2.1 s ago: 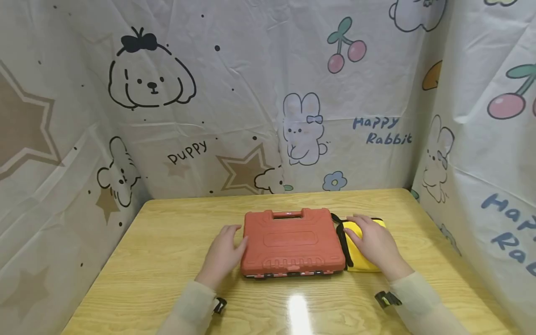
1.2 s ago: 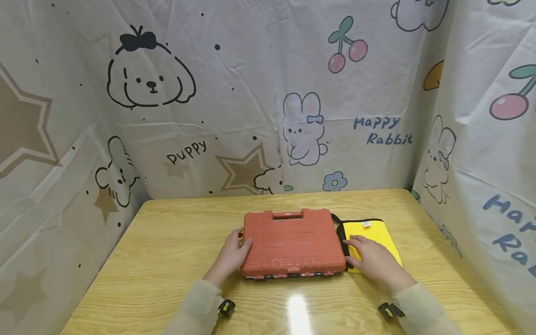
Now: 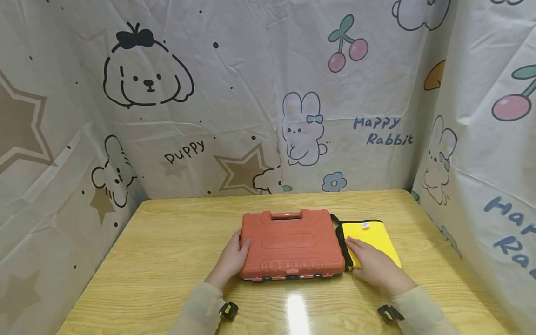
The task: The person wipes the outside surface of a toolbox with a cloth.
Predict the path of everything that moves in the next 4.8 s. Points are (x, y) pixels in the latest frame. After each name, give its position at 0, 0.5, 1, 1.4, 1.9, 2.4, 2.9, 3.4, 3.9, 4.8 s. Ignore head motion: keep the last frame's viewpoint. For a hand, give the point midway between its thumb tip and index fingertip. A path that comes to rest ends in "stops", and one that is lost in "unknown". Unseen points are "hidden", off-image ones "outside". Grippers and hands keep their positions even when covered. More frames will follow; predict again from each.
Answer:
yellow cloth with black trim: (368, 244) (368, 242) (367, 240) (364, 234) (355, 232) (335, 213) (299, 201) (267, 211) (267, 210) (268, 215)
right hand: (340, 253) (343, 249) (344, 245) (354, 234) (348, 220) (326, 202) (290, 204) (261, 210) (249, 218) (246, 223)

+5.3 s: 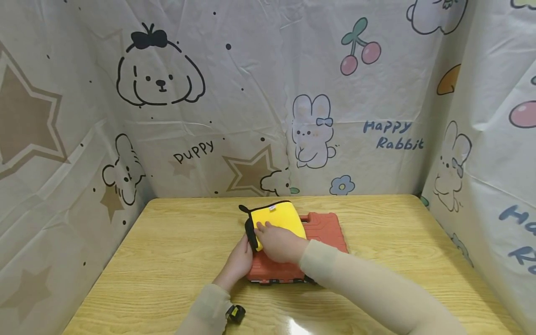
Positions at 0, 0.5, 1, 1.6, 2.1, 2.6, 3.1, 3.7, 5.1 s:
yellow cloth with black trim: (276, 224) (279, 236) (282, 247) (286, 258) (285, 257) (285, 244) (287, 231) (287, 223) (292, 218)
right hand: (254, 234) (256, 248) (261, 266) (265, 279) (267, 274) (267, 258) (267, 240) (266, 230) (270, 224)

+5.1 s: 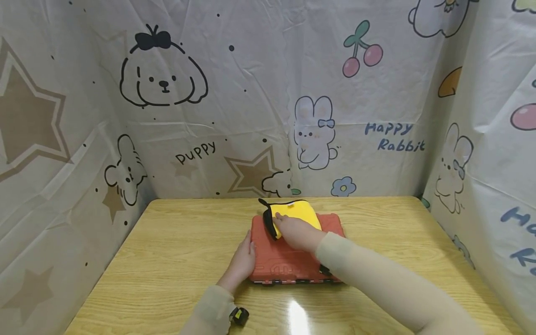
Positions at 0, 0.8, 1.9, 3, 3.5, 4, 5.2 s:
yellow cloth with black trim: (294, 219) (298, 239) (306, 264) (310, 240) (312, 229) (313, 223) (318, 226)
right hand: (272, 225) (277, 251) (284, 277) (288, 248) (289, 236) (292, 229) (295, 233)

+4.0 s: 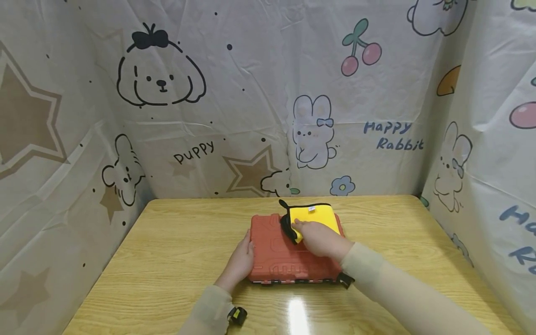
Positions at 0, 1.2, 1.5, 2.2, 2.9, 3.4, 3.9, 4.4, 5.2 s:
yellow cloth with black trim: (312, 222) (317, 226) (318, 232) (324, 256) (328, 272) (327, 266) (326, 249) (327, 233) (327, 217)
right hand: (291, 228) (294, 232) (296, 241) (304, 267) (308, 286) (310, 274) (308, 257) (308, 241) (306, 222)

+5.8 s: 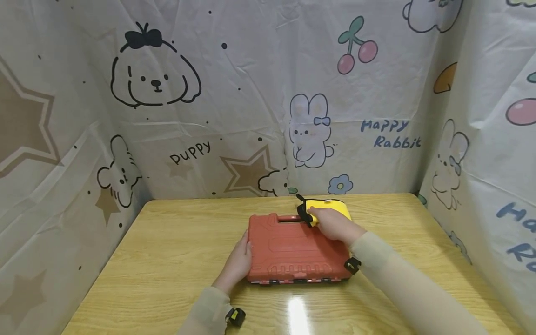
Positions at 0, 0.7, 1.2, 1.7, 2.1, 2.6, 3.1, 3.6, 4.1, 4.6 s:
yellow cloth with black trim: (327, 212) (327, 218) (331, 232) (335, 254) (340, 268) (343, 269) (341, 260) (338, 245) (336, 230) (334, 219)
right hand: (303, 214) (305, 221) (310, 240) (315, 263) (323, 276) (328, 278) (324, 268) (322, 254) (319, 238) (317, 227)

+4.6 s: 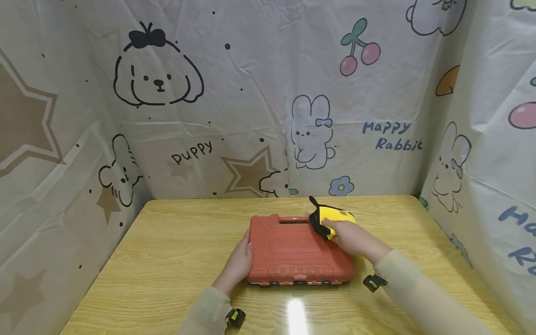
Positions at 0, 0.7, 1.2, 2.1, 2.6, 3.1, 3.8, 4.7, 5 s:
yellow cloth with black trim: (335, 221) (333, 214) (332, 214) (297, 203) (270, 205) (262, 213) (275, 213) (284, 213) (288, 213)
right hand: (318, 228) (315, 219) (316, 216) (292, 199) (265, 201) (256, 211) (268, 217) (277, 215) (282, 214)

